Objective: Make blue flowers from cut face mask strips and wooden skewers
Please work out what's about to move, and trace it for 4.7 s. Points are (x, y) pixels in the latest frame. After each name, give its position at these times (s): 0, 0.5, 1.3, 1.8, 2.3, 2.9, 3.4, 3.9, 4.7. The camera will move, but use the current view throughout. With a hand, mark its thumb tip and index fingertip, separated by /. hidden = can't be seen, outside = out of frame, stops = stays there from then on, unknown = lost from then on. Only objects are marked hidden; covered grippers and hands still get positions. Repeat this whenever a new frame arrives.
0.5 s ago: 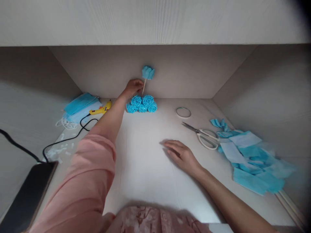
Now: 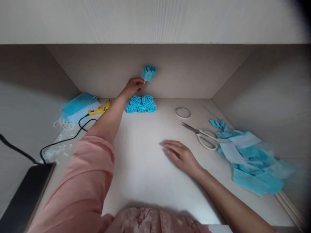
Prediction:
blue mask flower on a wooden skewer: (149, 74) (142, 72) stops
left hand: (144, 85)/(145, 84) (143, 85)/(141, 85) (143, 85)/(142, 85) (143, 86)/(142, 86) (140, 85)/(141, 83) (121, 103)/(123, 98) (130, 136)/(135, 136) (133, 138)/(138, 139) (132, 141)/(136, 140)
right hand: (168, 151)/(163, 146) (168, 151)/(163, 146) (168, 151)/(163, 146) (168, 150)/(163, 147) (168, 151)/(163, 146) (163, 160)/(159, 154) (163, 154)/(161, 151) (166, 156)/(169, 159) (224, 134)/(220, 128)

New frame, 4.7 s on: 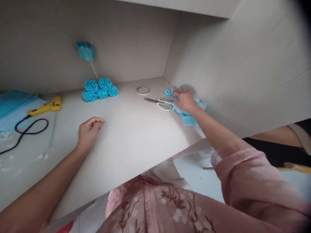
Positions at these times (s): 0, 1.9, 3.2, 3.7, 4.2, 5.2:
white-handled scissors: (160, 104) (160, 104) (160, 104) (160, 104) (160, 104) (150, 113)
bunch of small blue cut petals: (169, 94) (169, 95) (124, 124) stops
left hand: (99, 124)/(104, 123) (101, 124)/(106, 124) (101, 121)/(103, 117) (101, 121)/(104, 118) (100, 121)/(104, 118) (105, 119)/(106, 113)

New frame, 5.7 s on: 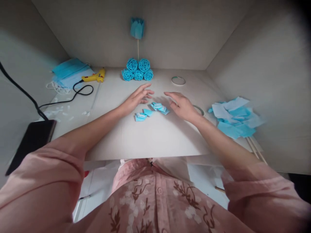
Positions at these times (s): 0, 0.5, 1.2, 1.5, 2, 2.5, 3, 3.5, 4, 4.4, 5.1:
plain blue fabric petal: hidden hidden (150, 99) (149, 100) (124, 126) stops
blue fabric petal with tape: hidden hidden (154, 98) (155, 97) (148, 95) (154, 97) (151, 99) (150, 102) stops
left hand: (147, 91)/(151, 86) (140, 89)/(143, 91) (149, 98)/(145, 99) (145, 100)/(143, 101) (144, 97)/(147, 94) (150, 101)/(150, 94) (151, 101)/(146, 104) (150, 103)/(146, 106) stops
right hand: (169, 102)/(162, 95) (142, 116)/(143, 117) (158, 98)/(156, 101) (160, 96)/(159, 99) (158, 96)/(155, 95) (156, 100)/(155, 88) (155, 98)/(153, 88) (156, 101)/(153, 89) (152, 103)/(151, 103) (153, 103)/(152, 106) (154, 103)/(152, 107)

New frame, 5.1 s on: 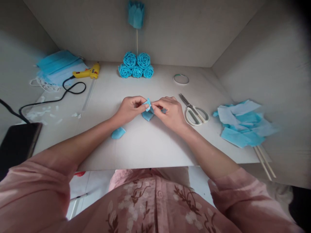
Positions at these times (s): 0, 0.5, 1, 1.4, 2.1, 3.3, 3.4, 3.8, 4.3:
blue fabric petal with tape: (147, 104) (149, 102) (149, 104) (149, 104) (153, 101) (153, 102) (153, 102) (152, 97) (150, 102)
left hand: (149, 106)/(146, 109) (151, 105)/(146, 108) (151, 106)/(146, 109) (148, 103)/(145, 105) (148, 105)/(148, 106) (145, 107)/(148, 107) (146, 106)/(148, 106) (148, 99)/(147, 100) (152, 105)/(145, 107)
right hand: (153, 106)/(151, 110) (159, 100)/(154, 101) (154, 103)/(150, 99) (152, 107)/(154, 109) (153, 106)/(154, 109) (153, 108)/(154, 111) (154, 106)/(154, 109) (156, 101)/(157, 105) (151, 106)/(155, 110)

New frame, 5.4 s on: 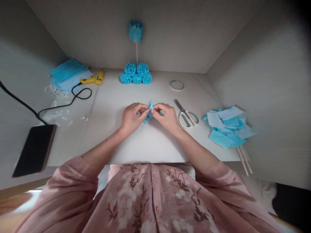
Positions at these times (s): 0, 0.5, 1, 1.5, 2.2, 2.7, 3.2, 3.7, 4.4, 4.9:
blue fabric petal with tape: (151, 106) (151, 108) (151, 108) (156, 98) (151, 102) (149, 104) (150, 104) (148, 104) (146, 108) (147, 104)
small white tape backing strip: hidden hidden hidden (126, 93) (118, 108) (114, 116) hidden hidden hidden hidden
left hand: (147, 110)/(148, 110) (146, 112)/(147, 114) (145, 112)/(147, 114) (121, 94)/(122, 97) (79, 107)/(82, 99) (112, 116)/(112, 117) (67, 104)/(68, 107) (90, 111)/(88, 105) (104, 112)/(106, 107) (61, 92)/(63, 89)
right hand: (151, 110)/(152, 113) (151, 112)/(151, 115) (151, 112)/(151, 115) (159, 103)/(159, 107) (155, 107)/(154, 109) (153, 109)/(152, 112) (153, 109)/(153, 112) (153, 109)/(151, 111) (151, 111)/(149, 114) (151, 108)/(148, 110)

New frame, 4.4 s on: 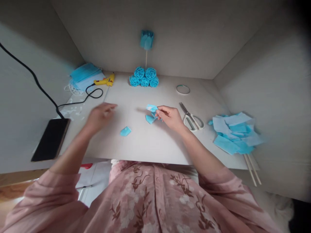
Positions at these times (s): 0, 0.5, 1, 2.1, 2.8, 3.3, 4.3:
blue fabric petal with tape: (152, 108) (153, 105) (140, 109) stops
small white tape backing strip: hidden hidden hidden (142, 127) (142, 121) (141, 117) (152, 109)
left hand: (113, 110)/(115, 106) (78, 91)/(80, 87) (96, 86)/(103, 88) (138, 101)/(142, 102) (130, 108)/(135, 114) (132, 111)/(139, 115) (151, 111)/(152, 113)

